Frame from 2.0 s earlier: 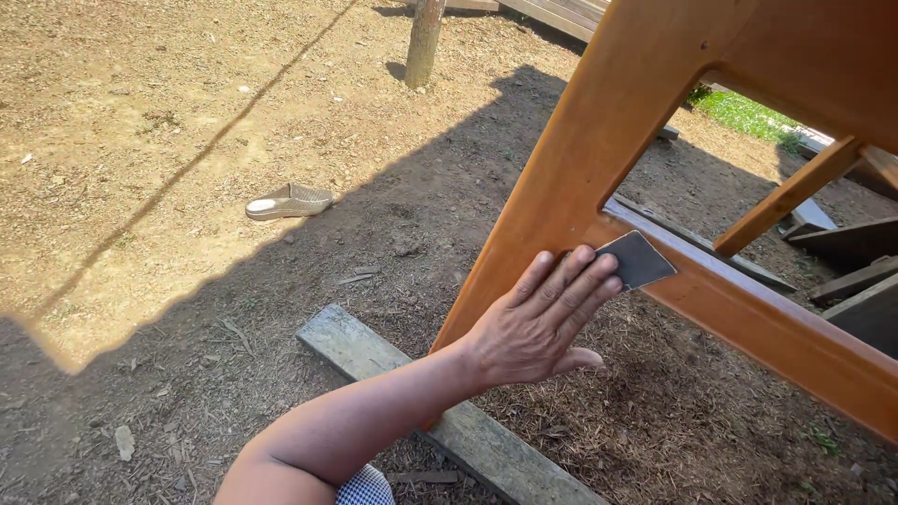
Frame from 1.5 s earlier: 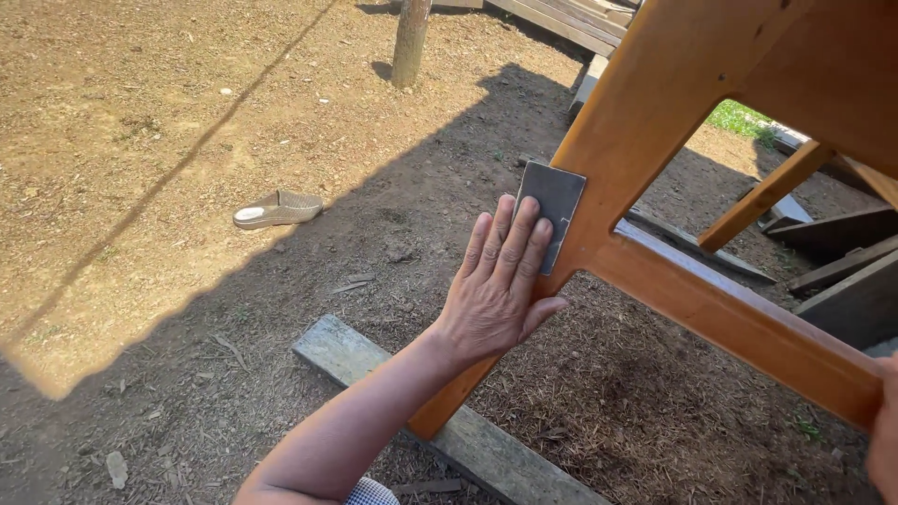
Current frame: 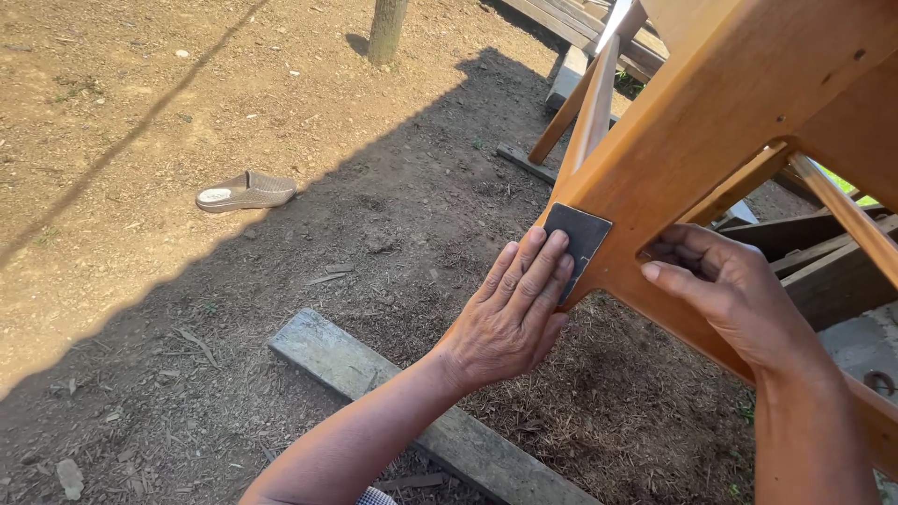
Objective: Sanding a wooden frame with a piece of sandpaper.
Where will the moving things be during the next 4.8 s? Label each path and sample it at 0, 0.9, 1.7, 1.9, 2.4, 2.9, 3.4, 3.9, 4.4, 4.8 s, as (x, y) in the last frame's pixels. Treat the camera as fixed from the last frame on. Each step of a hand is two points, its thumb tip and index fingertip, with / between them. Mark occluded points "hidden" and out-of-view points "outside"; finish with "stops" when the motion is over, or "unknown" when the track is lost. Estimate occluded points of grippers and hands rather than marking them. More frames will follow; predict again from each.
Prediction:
small dark gray piece of sandpaper: (572, 245) (602, 210) (690, 65) (674, 88) (730, 60) (872, 124) (816, 46) (596, 149) (549, 210) (521, 247)
left hand: (565, 318)/(564, 256) (591, 275)/(601, 218) (687, 211)/(695, 88) (676, 228)/(684, 104) (725, 220)/(734, 86) (849, 288)/(851, 125) (796, 191)/(780, 41) (600, 257)/(586, 154) (646, 187)/(642, 87) (529, 324)/(530, 255)
right hand: (652, 270)/(642, 241) (609, 282)/(633, 263) (615, 297)/(657, 304) (616, 297)/(658, 306) (611, 291)/(654, 305) (608, 278)/(660, 246) (627, 265)/(664, 278) (630, 268)/(669, 276) (629, 266)/(661, 280) (633, 279)/(665, 284)

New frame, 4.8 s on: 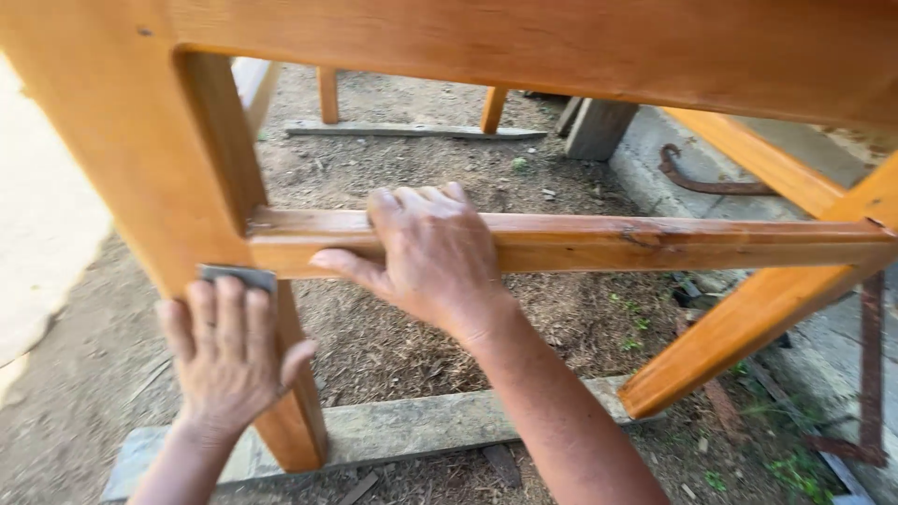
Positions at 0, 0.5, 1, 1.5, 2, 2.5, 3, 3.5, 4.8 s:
small dark gray piece of sandpaper: (236, 288) (189, 180) (193, 152) (272, 298) (87, 174) (191, 361) (247, 389) (276, 403) (231, 400)
left hand: (313, 348)/(251, 289) (311, 266)/(205, 187) (321, 245)/(206, 160) (342, 357)/(276, 302) (163, 184)/(2, 113) (203, 369)/(179, 307) (240, 393)/(276, 363) (255, 404)/(281, 383) (250, 394)/(229, 352)
right hand: (322, 271)/(384, 233) (341, 274)/(405, 244) (364, 274)/(423, 247) (372, 280)/(432, 261) (350, 287)/(418, 259) (354, 282)/(413, 255) (367, 283)/(420, 248) (397, 250)/(443, 230) (334, 283)/(399, 253)

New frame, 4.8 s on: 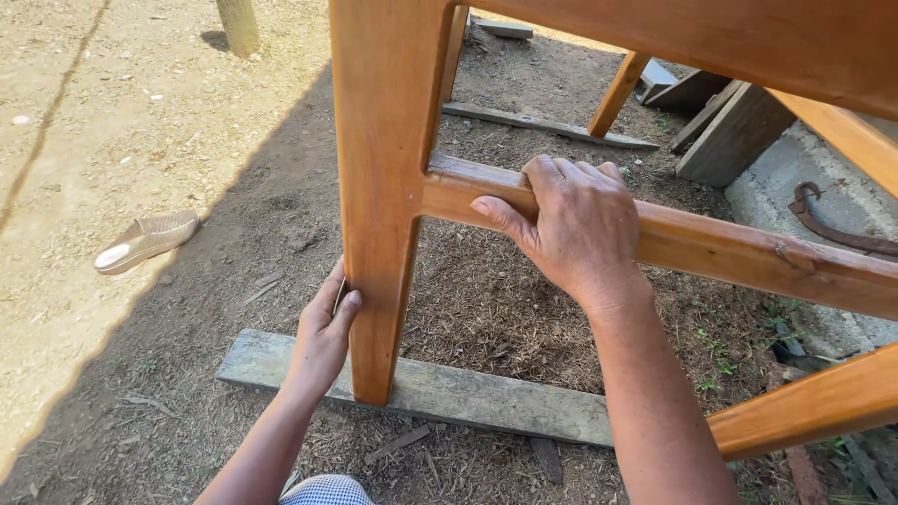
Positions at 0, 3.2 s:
small dark gray piece of sandpaper: (340, 295) outside
left hand: (357, 294)/(347, 253) outside
right hand: (479, 208)/(537, 201) outside

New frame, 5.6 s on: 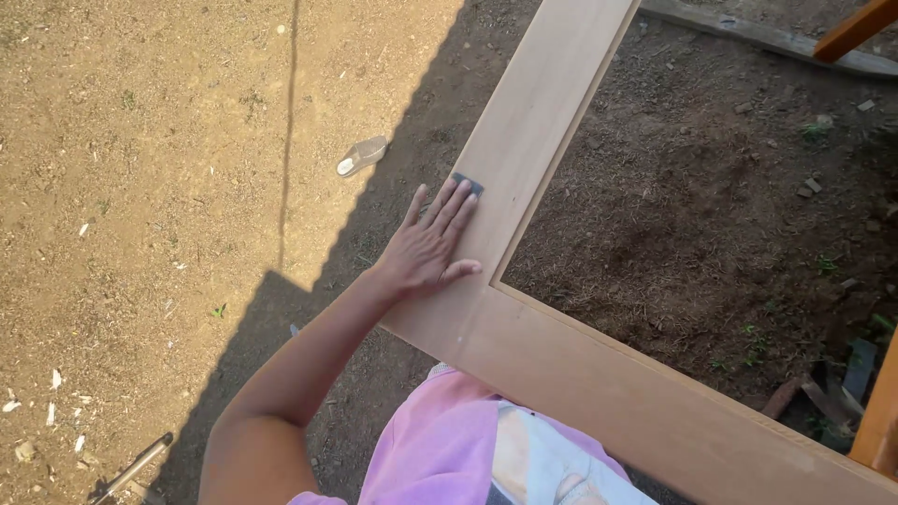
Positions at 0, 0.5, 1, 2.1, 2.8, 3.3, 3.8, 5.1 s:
small dark gray piece of sandpaper: (463, 191) (476, 208) (502, 101) (448, 219) (494, 321) (386, 295) (433, 152) (388, 247)
left hand: (483, 271)/(468, 195) (494, 293)/(481, 213) (534, 163)/(514, 98) (490, 283)/(452, 223) (535, 403)/(481, 324) (441, 366)/(386, 300) (470, 210)/(437, 150) (404, 333)/(385, 253)

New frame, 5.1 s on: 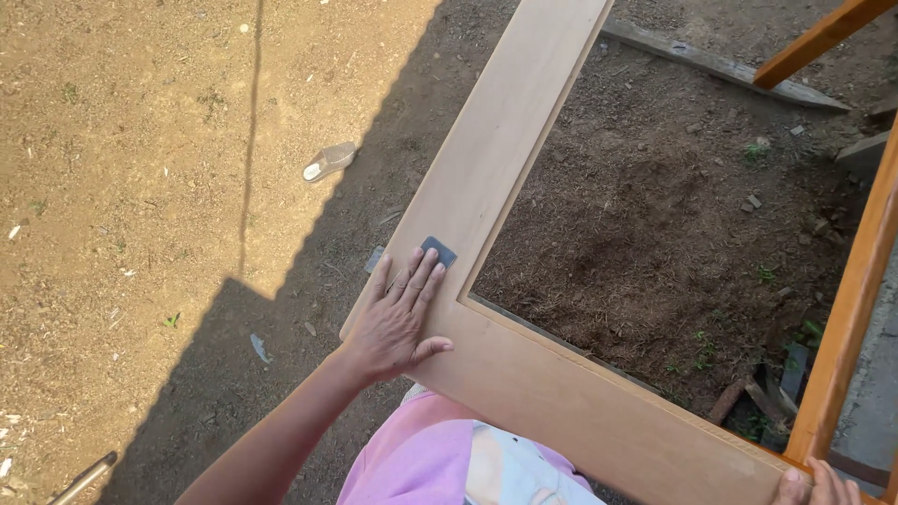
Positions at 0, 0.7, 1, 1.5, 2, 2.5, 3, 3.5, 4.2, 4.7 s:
small dark gray piece of sandpaper: (436, 257) (501, 109) (434, 232) (394, 279) (430, 312) outside (700, 452) outside (772, 459) (817, 496)
left hand: (456, 348)/(435, 263) (534, 172)/(504, 110) (461, 322)/(435, 240) (299, 305)/(290, 293) (345, 303)/(332, 272) (455, 312)/(458, 276) (541, 372)/(562, 336) (553, 374)/(569, 343) (560, 369)/(573, 332) (578, 374)/(597, 337)
right hand: (793, 464)/(811, 466) (801, 482)/(818, 487) (807, 467)/(826, 469) (436, 309)/(446, 261) (398, 362)/(432, 293) outside (669, 462)/(709, 435) (784, 496)/outside (754, 498)/(765, 457) outside/(811, 493)

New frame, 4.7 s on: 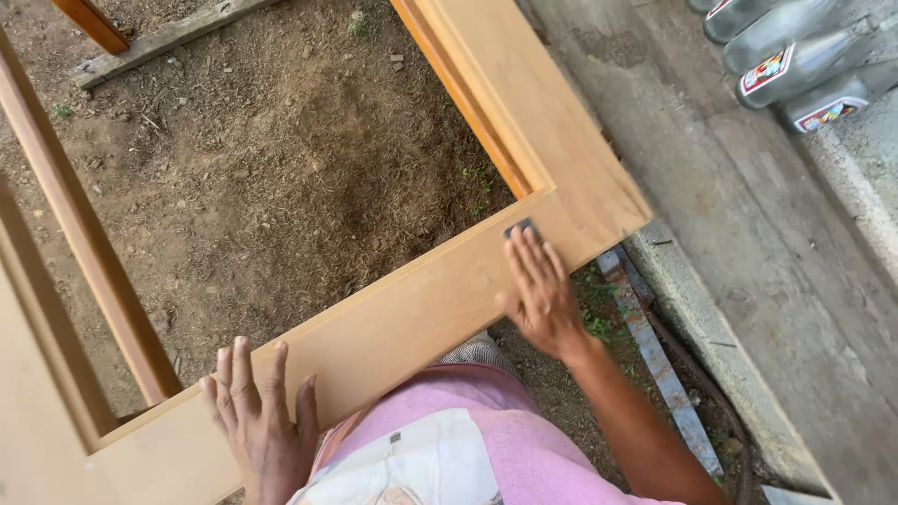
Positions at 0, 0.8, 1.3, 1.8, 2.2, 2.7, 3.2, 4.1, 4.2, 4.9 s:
small dark gray piece of sandpaper: (522, 236) (498, 174) (497, 127) (552, 260) (518, 199) (526, 213) (462, 40) (550, 192) (552, 217) (510, 225)
left hand: (306, 380)/(276, 347) (297, 377)/(244, 362) (309, 374)/(254, 362) (311, 368)/(257, 353) (315, 380)/(256, 370) (384, 355)/(321, 357) (375, 347)/(315, 353) (370, 322)/(307, 331) (370, 324)/(307, 333) (372, 333)/(302, 346)
right hand: (508, 284)/(524, 233) (492, 242)/(489, 178) (482, 180)/(483, 125) (553, 292)/(547, 233) (512, 264)/(511, 197) (566, 285)/(524, 220) (454, 103)/(453, 42) (563, 270)/(546, 202) (572, 288)/(549, 220) (550, 290)/(512, 227)

